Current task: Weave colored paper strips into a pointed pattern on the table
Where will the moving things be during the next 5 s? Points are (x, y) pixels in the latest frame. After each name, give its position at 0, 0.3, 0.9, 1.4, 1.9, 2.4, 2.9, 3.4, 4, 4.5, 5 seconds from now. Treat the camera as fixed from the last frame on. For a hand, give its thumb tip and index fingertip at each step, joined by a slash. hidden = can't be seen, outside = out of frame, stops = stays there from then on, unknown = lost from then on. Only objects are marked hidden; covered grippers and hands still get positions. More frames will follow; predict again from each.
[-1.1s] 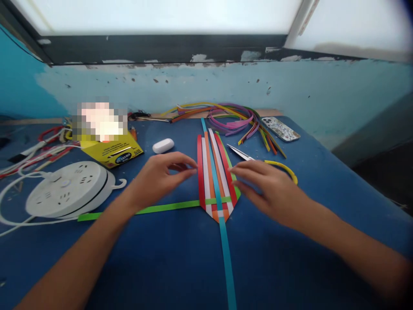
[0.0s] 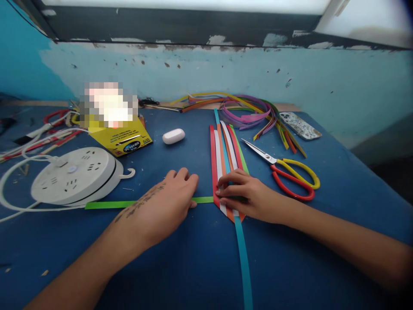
green paper strip: (200, 200) (199, 202) (174, 168) (188, 243) (162, 224) (242, 148) (209, 152) (221, 149) (216, 153) (218, 151) (212, 156)
left hand: (189, 199)/(191, 199) (189, 201)/(188, 204) (171, 162)/(163, 159) (212, 175)/(199, 135) (199, 202)/(206, 208) (221, 183)/(208, 189) (216, 184)/(212, 188) (216, 181)/(220, 180) (215, 186)/(220, 180) (216, 190)/(222, 183) (220, 188)/(223, 194)
right hand: (223, 202)/(219, 202) (223, 204)/(220, 203) (223, 203)/(219, 202) (224, 203)/(220, 202) (226, 202)/(220, 203) (226, 203)/(220, 200) (226, 202)/(220, 199) (228, 195)/(222, 194) (253, 172)/(253, 174) (253, 184)/(240, 186) (251, 187)/(244, 193)

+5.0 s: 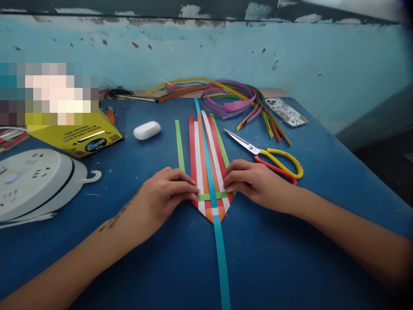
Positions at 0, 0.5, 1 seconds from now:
left hand: (195, 189)/(200, 194) (201, 192)/(198, 182) (195, 197)/(202, 199)
right hand: (230, 184)/(223, 191) (230, 185)/(216, 186) (214, 184)/(199, 188)

